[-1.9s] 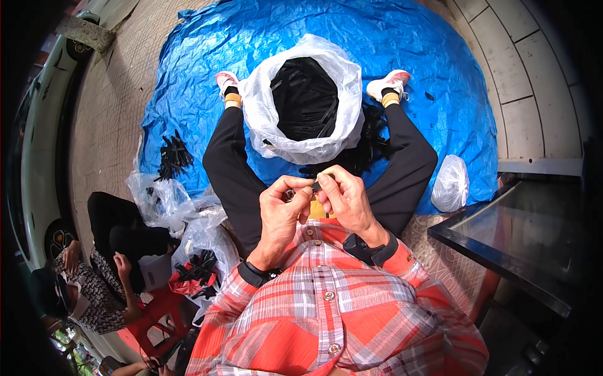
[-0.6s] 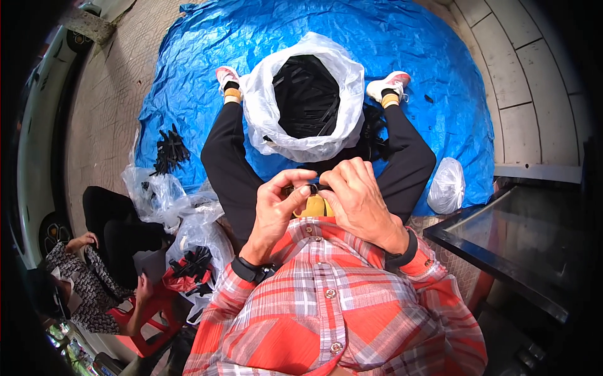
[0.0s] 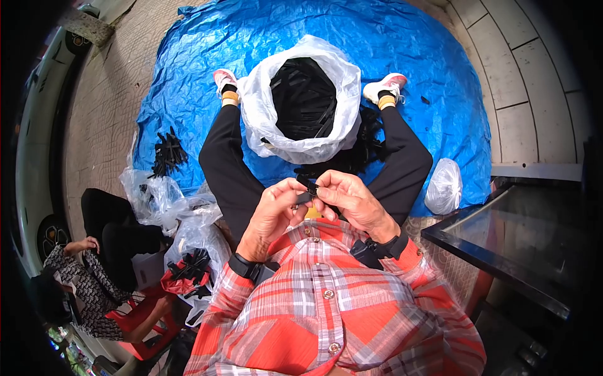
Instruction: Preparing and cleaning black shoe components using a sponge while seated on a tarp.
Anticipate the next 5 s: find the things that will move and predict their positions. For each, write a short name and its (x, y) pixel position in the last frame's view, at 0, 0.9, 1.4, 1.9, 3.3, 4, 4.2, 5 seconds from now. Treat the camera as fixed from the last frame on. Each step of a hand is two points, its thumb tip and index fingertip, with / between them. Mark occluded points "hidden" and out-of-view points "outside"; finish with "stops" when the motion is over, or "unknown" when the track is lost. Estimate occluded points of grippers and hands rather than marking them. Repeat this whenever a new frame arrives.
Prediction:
short black strap: (305, 196) (293, 189) (300, 191) (299, 193) hidden hidden hidden hidden
short black strap: hidden hidden hidden hidden hidden (324, 137) (324, 169) (314, 174)
left hand: (297, 193)/(305, 186) (304, 198)/(304, 187) (314, 197)/(313, 186) (317, 205)/(316, 190) (270, 182)/(278, 174) (291, 169)/(297, 162) (294, 173)/(298, 162) (294, 186)/(297, 178)
right hand: (321, 189)/(318, 193) (312, 192)/(304, 183) (320, 185)/(318, 188) (318, 195)/(317, 193) (284, 99)/(295, 91) (333, 142)/(321, 136) (332, 179)/(328, 169) (320, 186)/(316, 175)

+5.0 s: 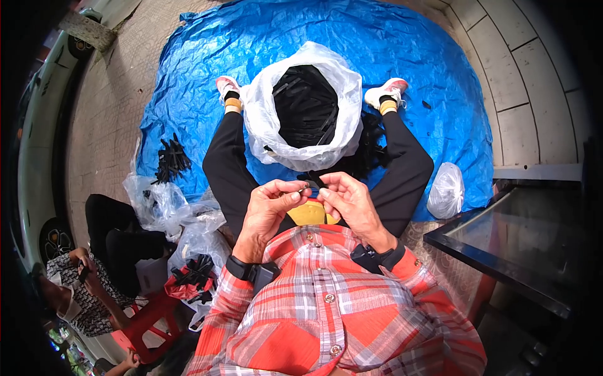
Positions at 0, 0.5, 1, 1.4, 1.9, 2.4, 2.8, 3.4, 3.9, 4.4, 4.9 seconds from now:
short black strap: (317, 181) (305, 183) (318, 174) (309, 193) (297, 197) (298, 197) (303, 191) (316, 189) (319, 189) (319, 192) (301, 196)
small metal buckles: (303, 190) (299, 185) (294, 179) (299, 186) hidden hidden hidden hidden hidden hidden hidden
left hand: (297, 194)/(299, 186) (313, 198)/(300, 193) (291, 178)/(293, 163) (294, 185)/(299, 179) (305, 207)/(303, 192) (311, 202)/(306, 191) (312, 194)/(302, 185) (309, 190)/(306, 188) (311, 191)/(314, 185) (314, 195)/(315, 191) (309, 192)/(312, 179)
right hand: (322, 194)/(318, 183) (313, 193)/(309, 185) (322, 188)/(319, 177) (319, 200)/(312, 192) (319, 200)/(314, 196) (314, 199)/(316, 197) (306, 189)/(313, 182) (319, 177)/(319, 184) (325, 176)/(320, 188) (322, 181)/(320, 190) (320, 203)/(324, 189)

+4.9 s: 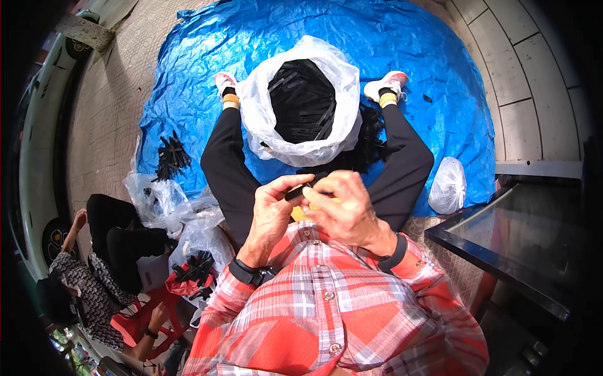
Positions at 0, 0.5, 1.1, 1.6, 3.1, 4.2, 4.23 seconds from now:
short black strap: (297, 192) (307, 204) (311, 196) (301, 194) (302, 191) hidden hidden
left hand: (305, 188)/(308, 175) (311, 207)/(316, 196) (305, 196)/(306, 199) (304, 206)/(304, 193) (316, 208)/(312, 188) (285, 183)/(289, 177) (283, 184)/(287, 178)
right hand: (316, 199)/(320, 185) (317, 205)/(328, 200) (323, 197)/(318, 199) (316, 201)/(309, 203) (312, 193)/(316, 199) (342, 114)/(341, 108) (326, 111)/(324, 105)

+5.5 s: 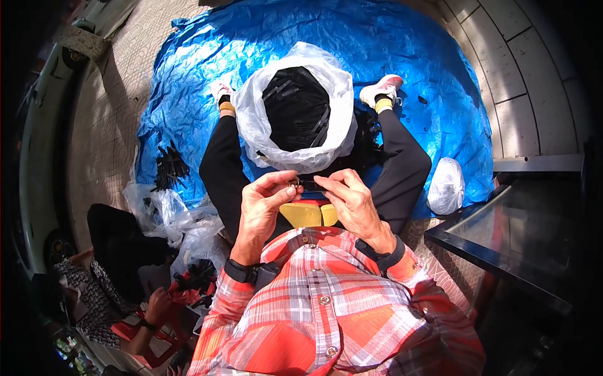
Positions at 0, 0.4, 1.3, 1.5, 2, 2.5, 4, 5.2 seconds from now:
short black strap: (312, 184) (306, 190) (289, 204) (293, 207) (291, 191) (305, 181) (313, 191) (300, 185)
left hand: (293, 189)/(293, 174) (286, 193)/(288, 178) (299, 211)/(300, 197) (300, 215)/(301, 200) (299, 196)/(296, 186) (305, 194)/(298, 185) (306, 197)/(306, 194) (297, 201)/(284, 172)
right hand: (330, 193)/(319, 179) (320, 200)/(311, 183) (308, 209)/(306, 203) (310, 210)/(308, 210) (300, 199)/(306, 184) (308, 172)/(310, 180) (313, 187)/(315, 190) (316, 196)/(313, 196)

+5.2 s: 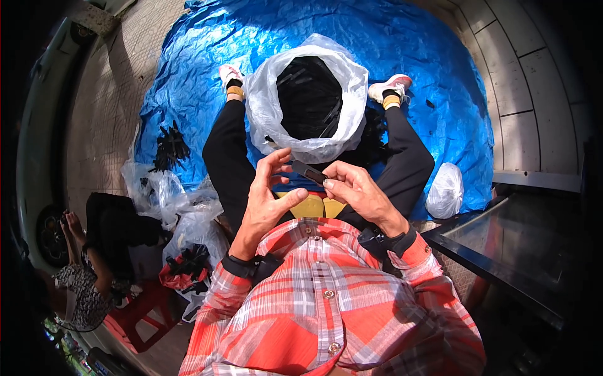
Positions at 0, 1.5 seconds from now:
short black strap: (310, 173) (309, 190)
left hand: (306, 189)/(294, 159) (318, 204)/(317, 185)

